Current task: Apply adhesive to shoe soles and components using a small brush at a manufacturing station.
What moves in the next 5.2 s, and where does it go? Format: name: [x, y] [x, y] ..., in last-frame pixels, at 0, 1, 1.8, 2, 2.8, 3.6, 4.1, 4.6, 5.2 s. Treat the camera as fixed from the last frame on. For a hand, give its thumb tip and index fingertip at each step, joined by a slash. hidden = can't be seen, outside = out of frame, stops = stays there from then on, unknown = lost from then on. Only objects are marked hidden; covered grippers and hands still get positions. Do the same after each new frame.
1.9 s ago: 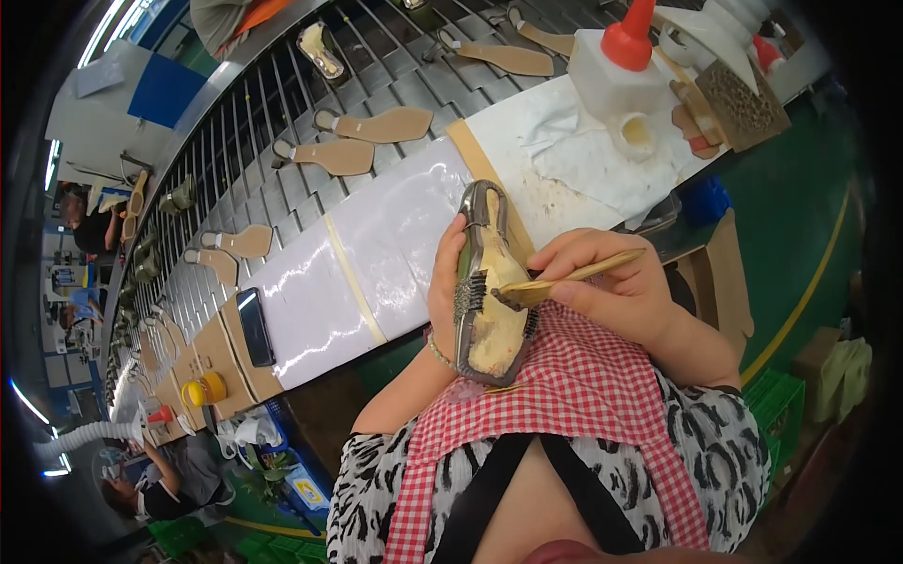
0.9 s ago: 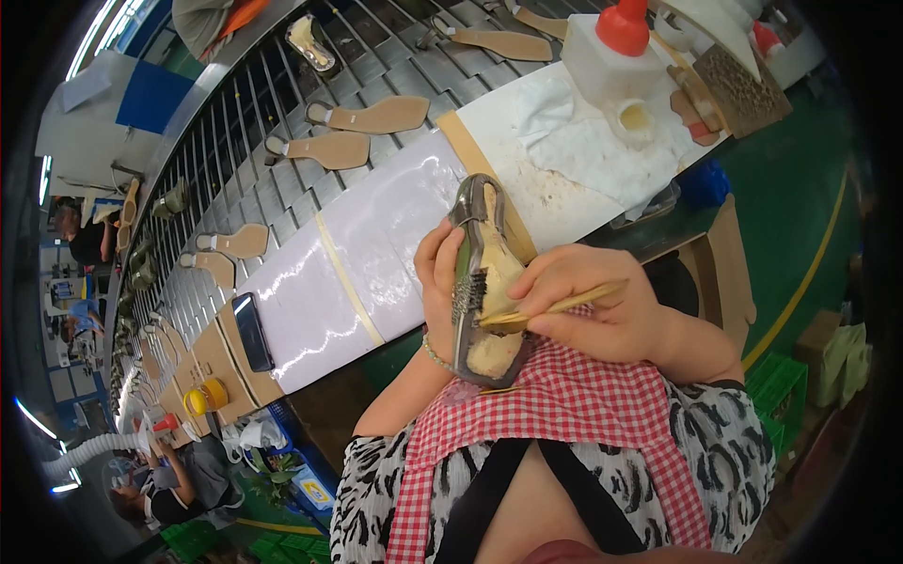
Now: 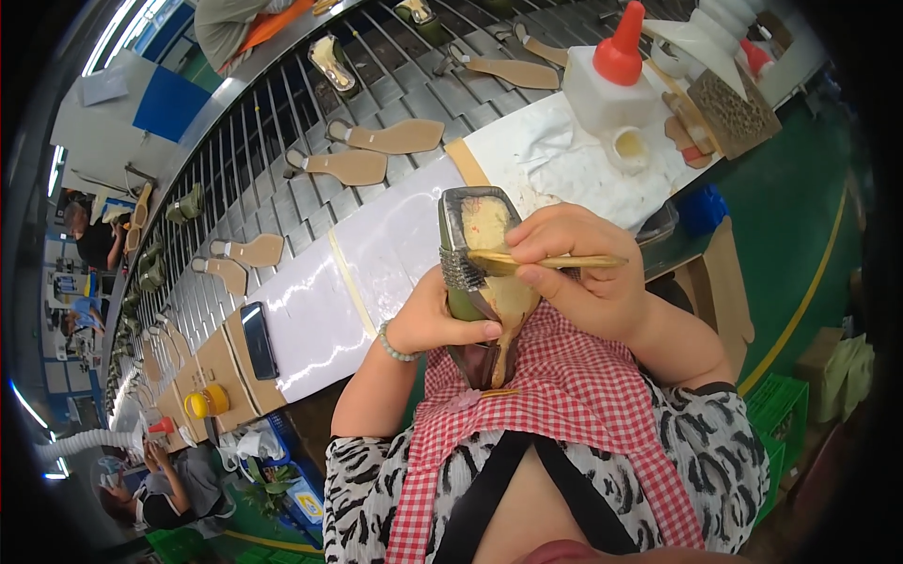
small wooden-handled brush: [543, 262] [537, 248] [472, 196] [461, 194] [462, 238] [458, 239] [454, 245] stops
olive green shoe on a last: [485, 282] [466, 276] [229, 126] [249, 116] [274, 109] stops
left hand: [496, 329]/[503, 268] [457, 319]/[467, 263] [242, 126]/[227, 121] [262, 116]/[246, 110] [284, 215]/[257, 194] [313, 233]/[308, 237] [312, 236]/[308, 240] stops
right hand: [530, 268]/[529, 255] [529, 279]/[520, 266] [471, 199]/[469, 192] [463, 194]/[460, 189] [459, 241]/[456, 237] [453, 246]/[450, 240] [453, 249]/[448, 242] [449, 251]/[446, 246] [447, 254]/[443, 247]

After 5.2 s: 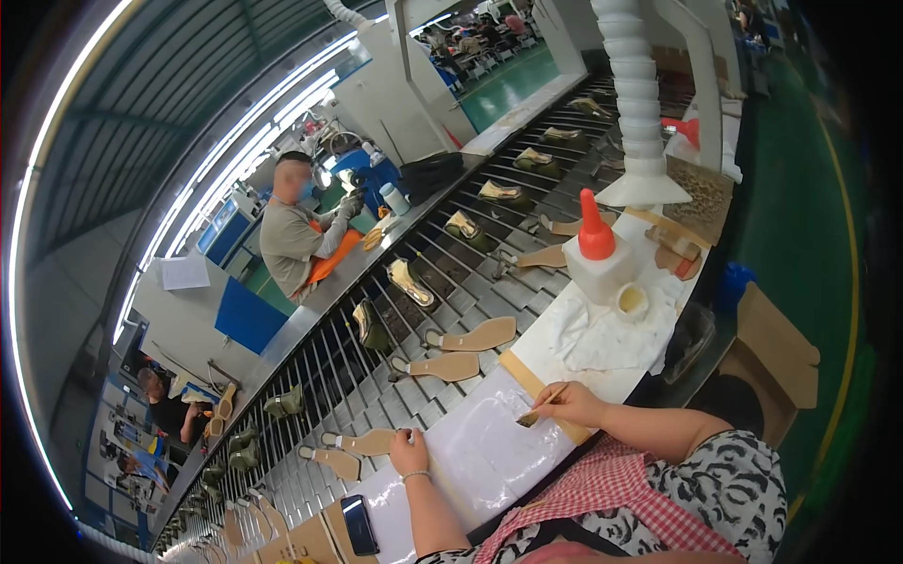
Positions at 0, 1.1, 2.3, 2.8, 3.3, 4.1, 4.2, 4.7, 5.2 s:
small wooden-handled brush: [540, 406] [536, 410] [531, 417] [530, 419] [528, 421] [523, 424] [523, 425] stops

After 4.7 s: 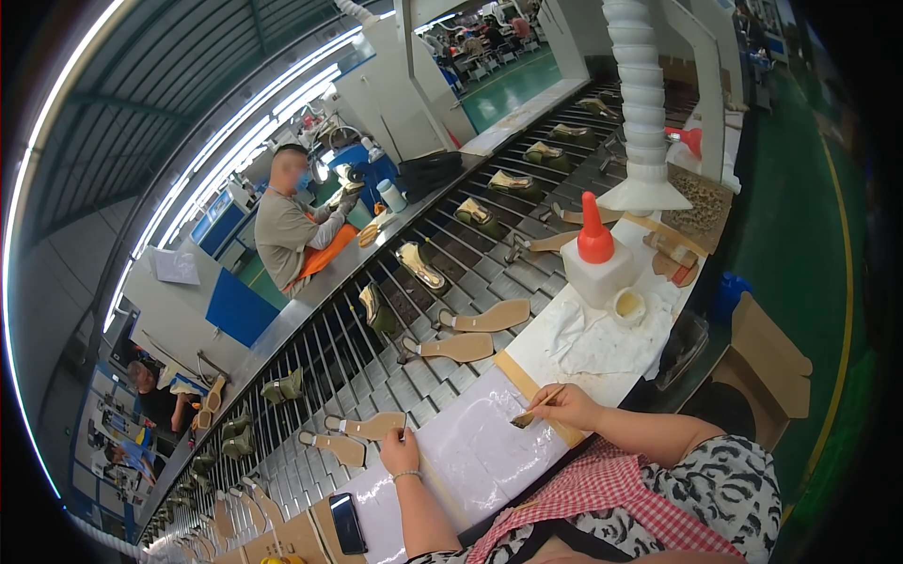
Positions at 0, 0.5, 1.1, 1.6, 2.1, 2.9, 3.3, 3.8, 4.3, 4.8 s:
small wooden-handled brush: [536, 407] [534, 410] [532, 413] [529, 416] [527, 418] [523, 422] [521, 425] [518, 427] stops
right hand: [535, 412]/[531, 409] [533, 414]/[529, 411] [530, 417]/[526, 414] [528, 419]/[524, 416] [526, 422]/[522, 418] [522, 426]/[518, 422] unknown

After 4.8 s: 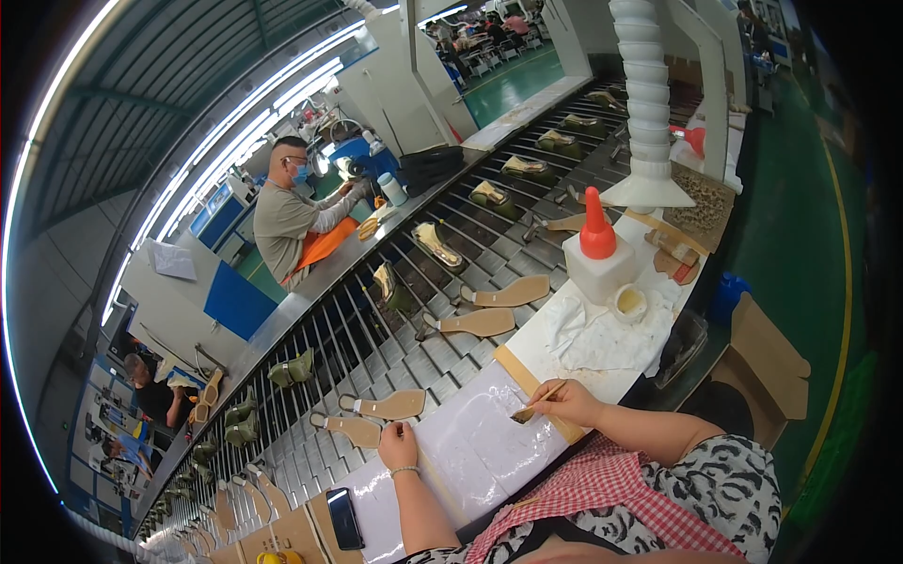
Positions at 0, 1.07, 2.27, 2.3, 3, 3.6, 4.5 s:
small wooden-handled brush: [536, 405] [532, 409] [524, 413] [525, 414] [528, 411] [529, 402] [517, 406]
right hand: [536, 407]/[531, 404] [531, 412]/[526, 408] [522, 416]/[520, 413] [522, 416]/[520, 413] [524, 416]/[522, 412] [523, 405]/[522, 402] [516, 407]/[517, 403]

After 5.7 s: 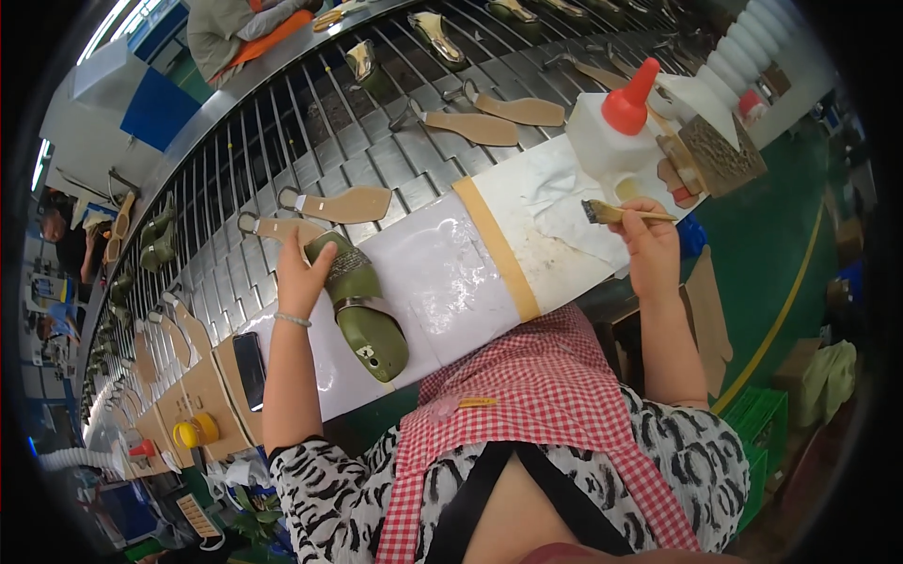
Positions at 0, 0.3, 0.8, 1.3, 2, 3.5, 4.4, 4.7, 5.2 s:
small wooden-handled brush: [625, 214] [664, 195] [630, 186] [629, 190] [629, 191] [524, 327] [543, 271] [535, 239] [507, 290]
olive green shoe on a last: [357, 306] [348, 312] [343, 301] [374, 268] [420, 299] [474, 310] [412, 298] [429, 296] [463, 299]
left hand: [336, 248]/[318, 234] [354, 306]/[302, 271] [306, 308]/[327, 272] [399, 280]/[368, 246] [441, 289]/[405, 256] [468, 304]/[453, 282] [423, 291]/[422, 253] [413, 320]/[444, 267] [461, 348]/[478, 284]
right hand: [627, 211]/[624, 201] [662, 194]/[662, 188] [630, 190]/[634, 185] [628, 191]/[630, 190] [644, 193]/[638, 191] [525, 330]/[520, 326] [548, 275]/[538, 262] [552, 230]/[537, 225] [504, 299]/[498, 289]

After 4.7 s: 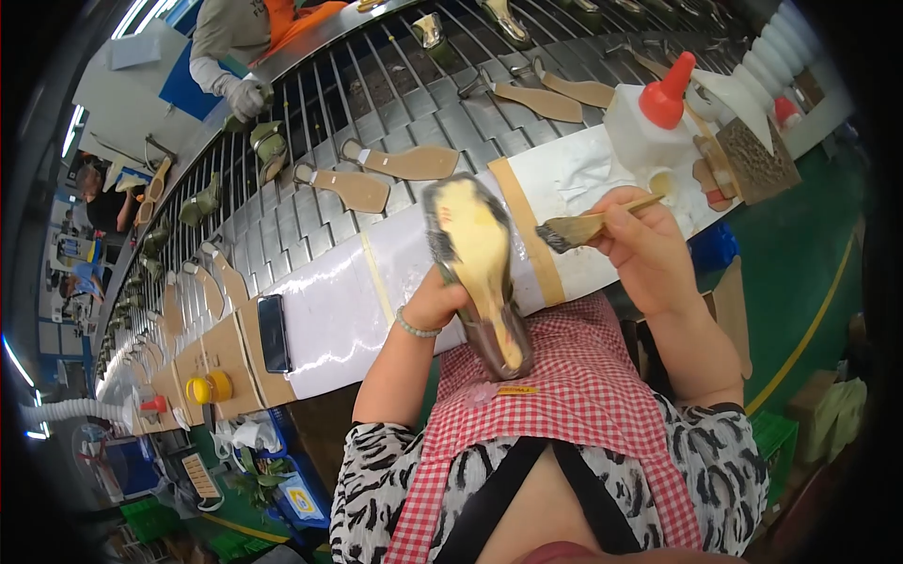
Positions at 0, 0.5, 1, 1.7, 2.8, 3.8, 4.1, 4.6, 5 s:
small wooden-handled brush: [598, 220] [563, 273] [567, 295] [559, 297] [602, 244] [633, 177] [688, 231] [681, 275] [647, 252]
olive green shoe on a last: [477, 271] [509, 282] [509, 286] [508, 289] [365, 209] [357, 51] [350, 69] stops
white cloth rag: [607, 179] [607, 179] [607, 179] [607, 179] hidden hidden [596, 184] [466, 209] [470, 310]
left hand: [457, 295]/[493, 244] [506, 332]/[529, 265] [505, 335]/[526, 269] [504, 339]/[525, 273] [310, 204]/[345, 177] [389, 67]/[371, 50] [578, 186]/[593, 159] [474, 234]/[479, 205] [470, 344]/[470, 307]
right hand: [618, 212]/[602, 205] [558, 283]/[554, 271] [561, 298]/[558, 291] [550, 300]/[552, 287] [602, 244]/[601, 233] [642, 179]/[638, 174] [703, 237]/[697, 223] [693, 282]/[689, 268] [662, 255]/[651, 244]

